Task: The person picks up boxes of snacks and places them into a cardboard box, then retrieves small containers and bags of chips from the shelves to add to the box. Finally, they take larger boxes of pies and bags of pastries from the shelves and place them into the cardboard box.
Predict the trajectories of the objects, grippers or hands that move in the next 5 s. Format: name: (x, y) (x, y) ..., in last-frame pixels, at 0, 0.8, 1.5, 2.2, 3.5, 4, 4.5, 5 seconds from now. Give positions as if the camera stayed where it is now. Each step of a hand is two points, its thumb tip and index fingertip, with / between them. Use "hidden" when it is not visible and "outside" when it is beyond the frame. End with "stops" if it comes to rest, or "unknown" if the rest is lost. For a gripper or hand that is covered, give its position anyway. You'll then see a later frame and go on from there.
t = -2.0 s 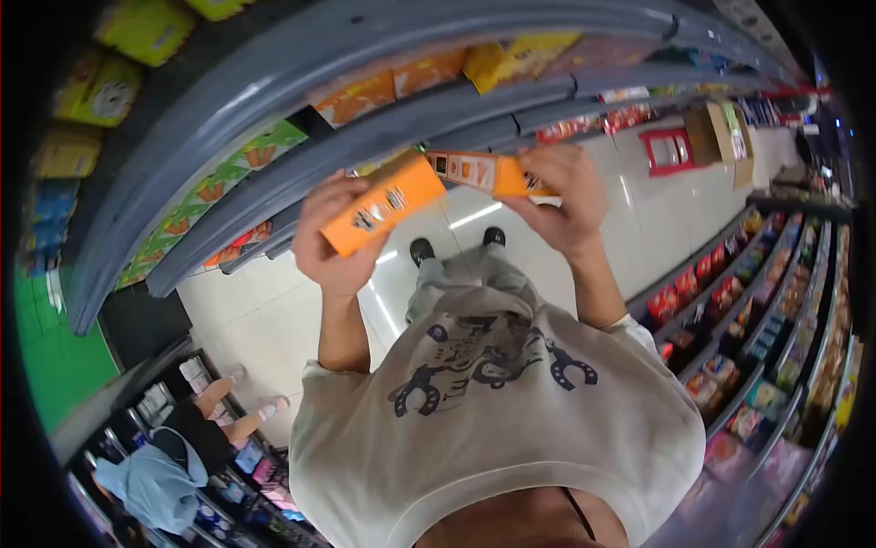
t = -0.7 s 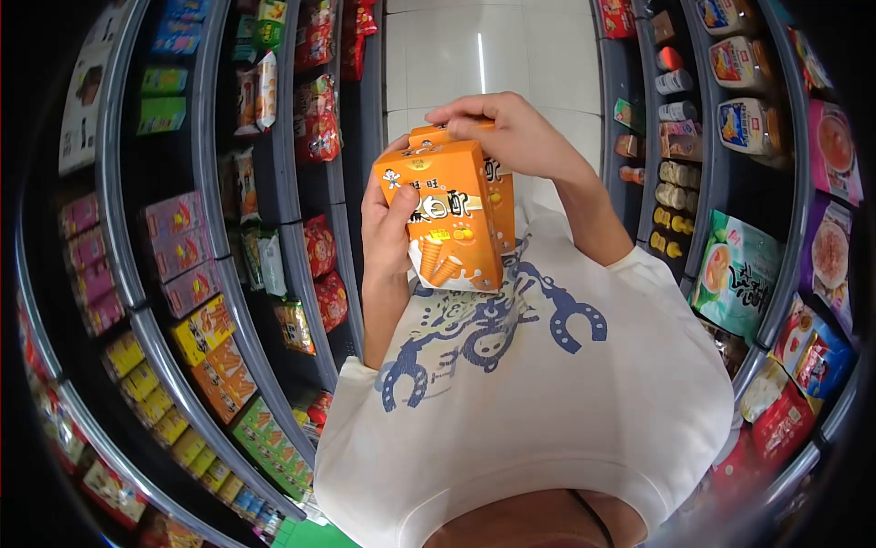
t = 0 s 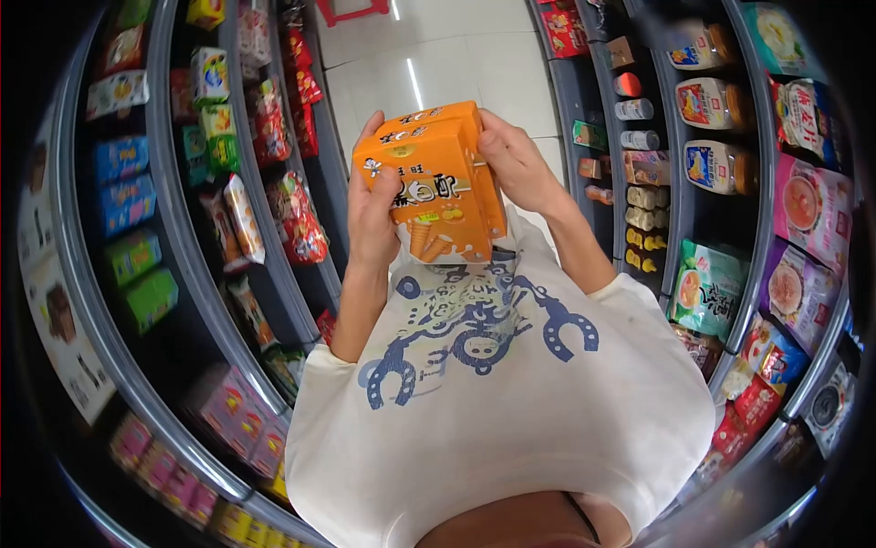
orange wafer roll box: (427, 195) outside outside outside outside stops
orange wafer roll box: (472, 171) outside outside hidden hidden hidden hidden hidden
left hand: (393, 162)/(385, 120) outside outside outside outside stops
right hand: (479, 131)/(453, 129) outside outside outside outside outside outside outside

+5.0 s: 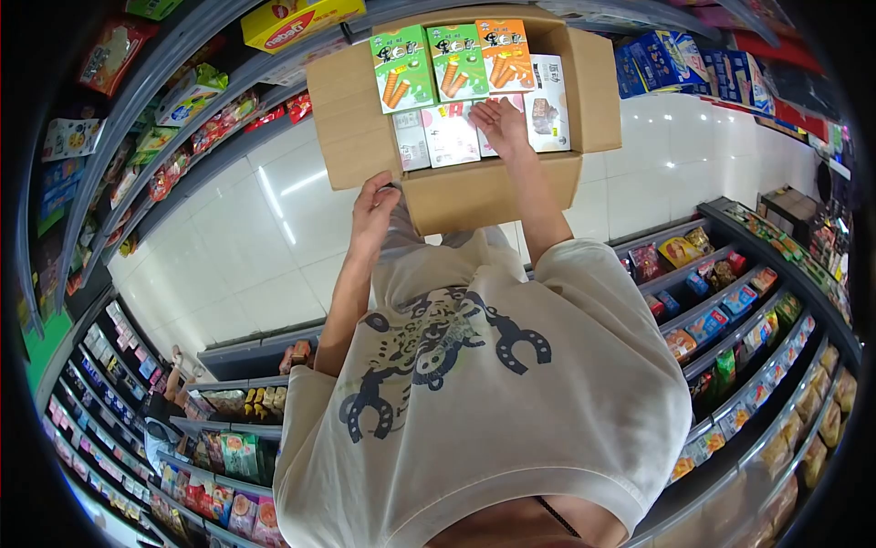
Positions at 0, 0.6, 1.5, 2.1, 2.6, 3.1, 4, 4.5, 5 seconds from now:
left hand: (393, 191)/(391, 177) (395, 192)/(393, 176) (391, 106)/(409, 107) (388, 106)/(406, 109) (390, 124)/(404, 127) (395, 109)/(417, 109) (304, 346)/(305, 334) (271, 347)/(271, 337) (236, 368)/(236, 359)
right hand: (503, 98)/(486, 101) (490, 96)/(471, 95) (487, 90)/(470, 88) (485, 89)/(471, 86) (505, 89)/(493, 91) (562, 148)/(546, 139) (291, 302)/(289, 297) (240, 306)/(244, 305) (178, 337)/(184, 332)

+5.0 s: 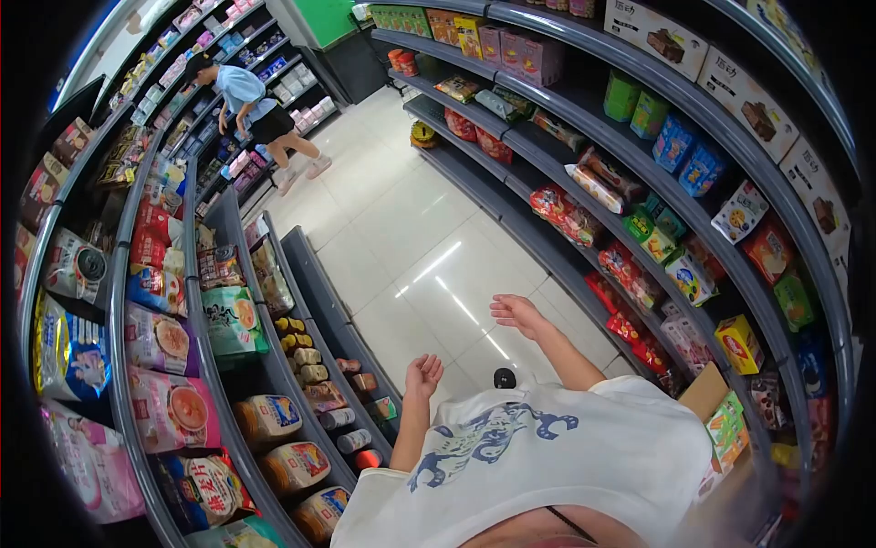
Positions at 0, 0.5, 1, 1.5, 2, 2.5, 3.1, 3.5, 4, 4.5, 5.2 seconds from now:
yellow wafer roll box: (468, 36) (468, 36) (468, 36) (468, 36) (468, 36) (473, 37) (463, 39) (453, 45) (452, 62) (455, 137) (506, 287)
purple snack box: (490, 44) (490, 44) (490, 44) (490, 44) (490, 44) (492, 44) (499, 47) (468, 57) (455, 79) (444, 179) (467, 327)
left hand: (421, 358)/(427, 354) (418, 283)/(425, 281) (419, 201)/(426, 203) (439, 105)/(445, 104) (458, 44)/(457, 29) (463, 33)/(462, 17) (449, 34)/(450, 18) (437, 37)/(438, 25) (436, 50)/(445, 36) (437, 112)/(465, 99) (514, 270)/(552, 274)
right hand: (499, 297)/(493, 300) (527, 256)/(521, 259) (493, 199)/(492, 202) (484, 110)/(487, 108) (478, 51)/(479, 41) (476, 38)/(478, 22) (479, 39)/(482, 24) (457, 44)/(456, 32) (439, 58)/(455, 51) (426, 147)/(451, 153) (471, 316)/(490, 345)

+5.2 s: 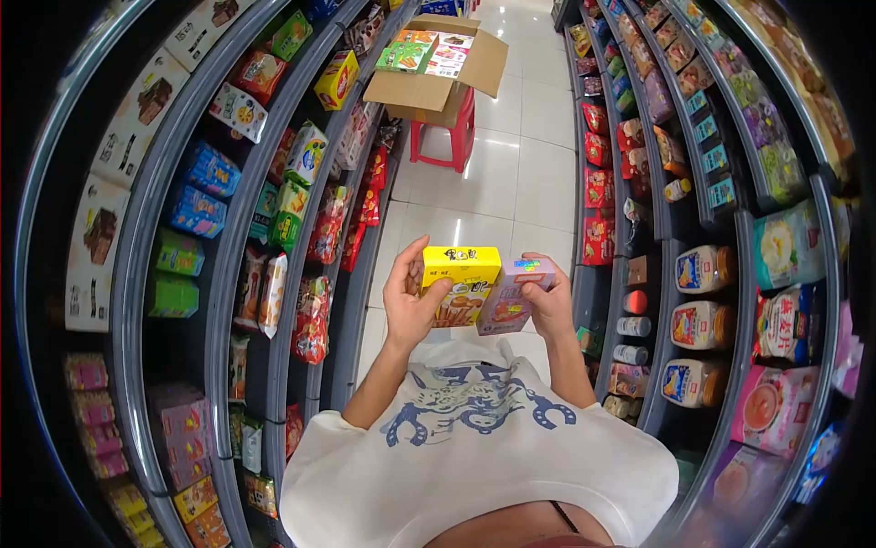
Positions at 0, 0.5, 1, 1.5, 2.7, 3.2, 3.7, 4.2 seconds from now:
yellow wafer roll box: (458, 285) (456, 142) (493, 97) (458, 67) (404, 53) (402, 54) (403, 54) (407, 42)
purple snack box: (516, 295) (509, 100) (572, 58) (577, 13) outside outside outside outside
left hand: (448, 280)/(426, 238) (449, 117)/(437, 95) (488, 70)/(474, 62) (449, 43)/(436, 42) (397, 40)/(387, 36) (416, 42)/(400, 40) (418, 41)/(402, 39) (424, 31)/(409, 30)
right hand: (520, 285)/(522, 254) (522, 149)/(529, 138) (575, 102)/(574, 99) (572, 57)/(569, 55) (501, 5)/(497, 8) outside outside/(469, 1) (446, 7)/(444, 10)

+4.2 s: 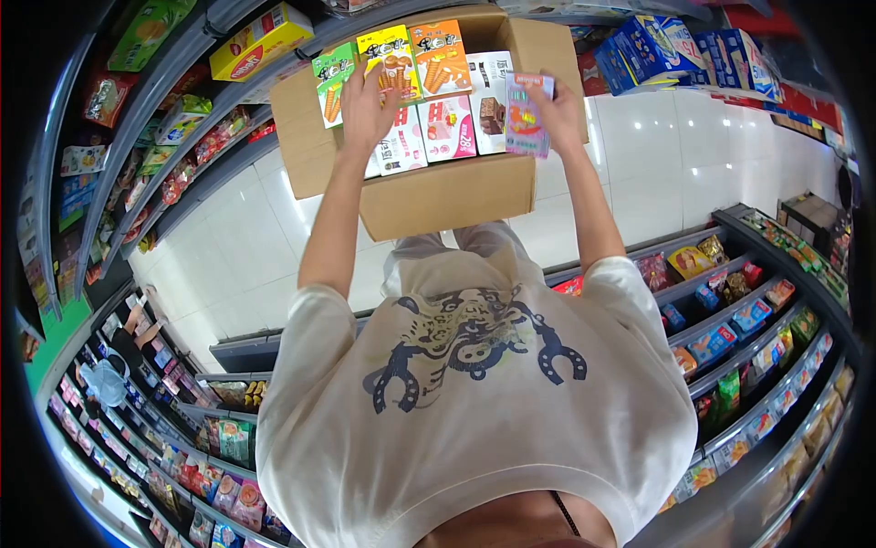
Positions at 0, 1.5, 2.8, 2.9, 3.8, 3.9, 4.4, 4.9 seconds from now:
purple snack box: (528, 114) (499, 47) (242, 442) (242, 442) hidden hidden hidden hidden
left hand: (396, 91)/(380, 63) (382, 218)/(372, 195) outside outside (221, 370)/(218, 363) (243, 365)/(244, 358) (244, 355)/(245, 351) (183, 341)/(181, 336)
right hand: (527, 85)/(537, 76) (483, 81)/(477, 56) (412, 249)/(411, 236) (378, 257)/(375, 243) (188, 292)/(184, 284) (184, 297)/(181, 289) (180, 298)/(178, 289) (154, 312)/(152, 302)

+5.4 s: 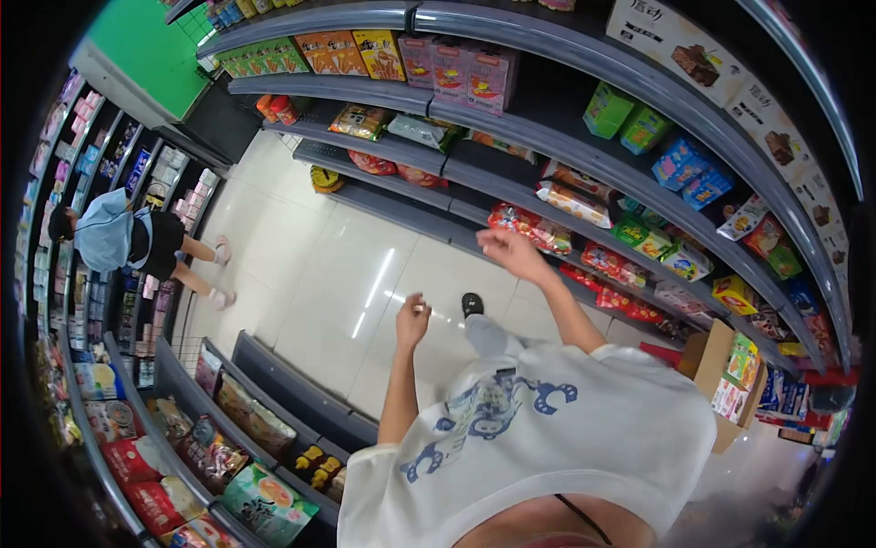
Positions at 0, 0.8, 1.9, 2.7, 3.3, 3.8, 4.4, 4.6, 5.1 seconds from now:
purple snack box: (450, 71) (450, 71) (442, 100) (504, 319) (544, 455) (628, 457) (657, 470) (674, 475) (701, 498)
purple snack box: (487, 81) (487, 81) (481, 109) (498, 365) (524, 463) (616, 455) (649, 470) (664, 475) (693, 498)
left hand: (427, 310)/(420, 296) (431, 85)/(431, 58) (419, 94)/(424, 78) (500, 330)/(519, 318) (553, 456)/(564, 459) (632, 467)/(653, 455) (677, 475)/(674, 476) (688, 482)/(689, 479) (714, 514)/(720, 499)
right hand: (485, 251)/(481, 239) (493, 89)/(500, 67) (474, 114)/(482, 98) (494, 378)/(530, 377) (537, 496)/(567, 494) (634, 483)/(643, 489) (648, 485)/(646, 489) (666, 494)/(663, 494) (691, 518)/(691, 515)

